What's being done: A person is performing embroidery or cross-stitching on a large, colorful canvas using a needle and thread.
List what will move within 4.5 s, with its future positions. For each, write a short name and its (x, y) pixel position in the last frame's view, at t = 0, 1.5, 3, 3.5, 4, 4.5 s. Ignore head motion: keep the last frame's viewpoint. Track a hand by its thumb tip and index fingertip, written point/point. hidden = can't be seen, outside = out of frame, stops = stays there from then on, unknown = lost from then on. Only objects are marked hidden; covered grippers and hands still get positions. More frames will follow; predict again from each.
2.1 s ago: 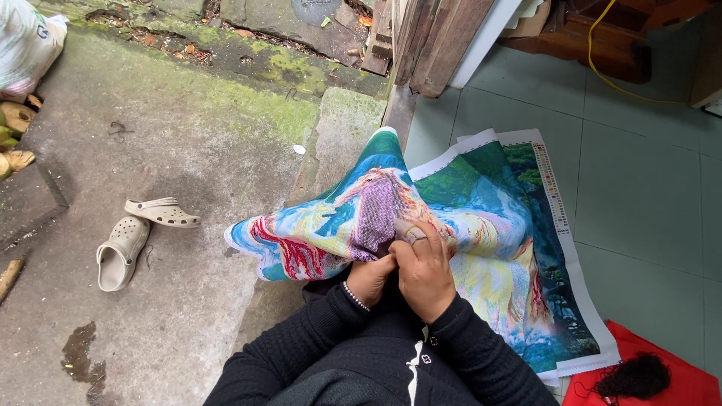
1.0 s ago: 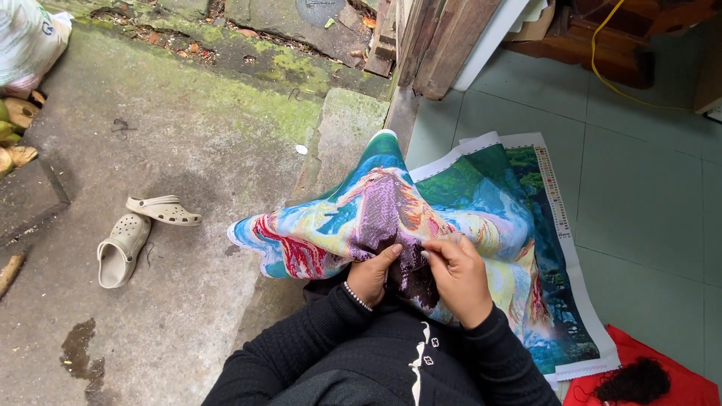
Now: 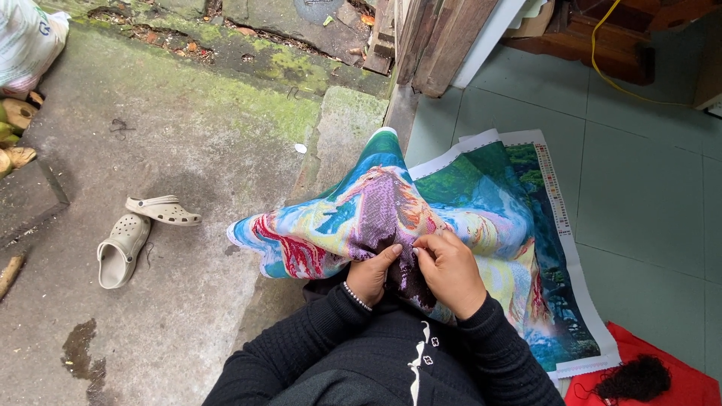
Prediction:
needle with dark thread: (413, 248) (400, 238) (417, 248) stops

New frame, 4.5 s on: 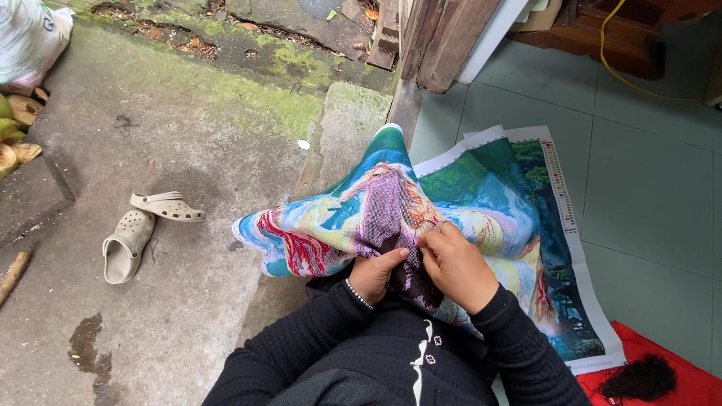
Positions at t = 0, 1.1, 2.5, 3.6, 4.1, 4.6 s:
right hand: (426, 249)/(423, 247) (418, 234)/(415, 233) (410, 234)/(410, 233) (418, 232)/(420, 229) (419, 235)/(423, 234) (418, 237)/(421, 234)

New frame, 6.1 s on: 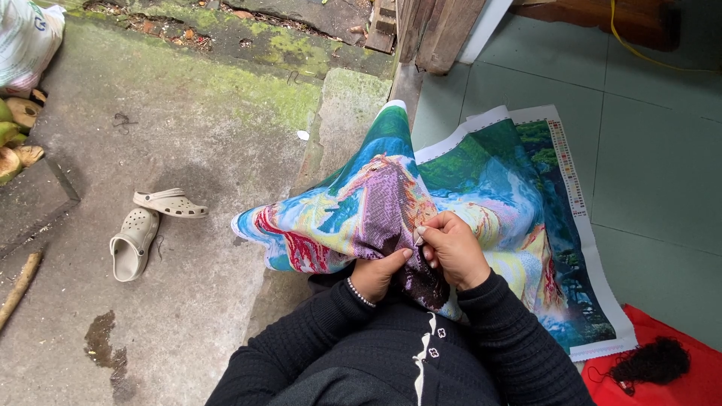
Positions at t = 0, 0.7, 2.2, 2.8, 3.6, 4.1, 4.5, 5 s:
needle with dark thread: (415, 231) (413, 235) (425, 241) (419, 245) stops
left hand: (417, 248)/(410, 229) (415, 250)/(408, 230) (408, 235)/(400, 224) stops
right hand: (420, 231)/(426, 230) (417, 235)/(420, 233) (435, 242)/(428, 243) (425, 247)/(422, 244) (421, 245)/(421, 243) stops

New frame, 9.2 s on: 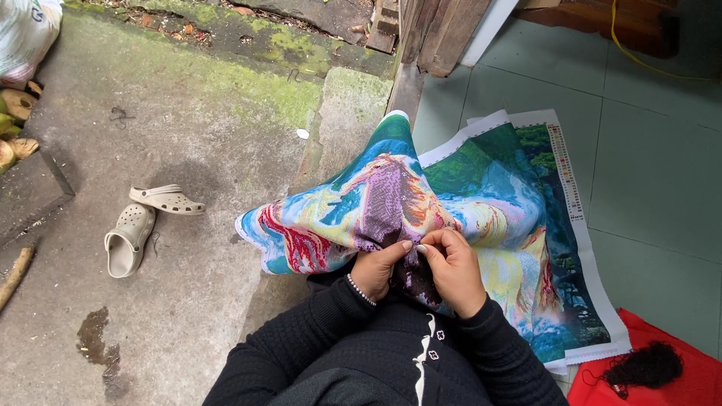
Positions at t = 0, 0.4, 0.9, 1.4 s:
needle with dark thread: (416, 246) (422, 243) (399, 243) (482, 213)
right hand: (421, 245)/(424, 242) (426, 244)/(426, 238) (403, 241)/(401, 240) (533, 203)/(536, 205)

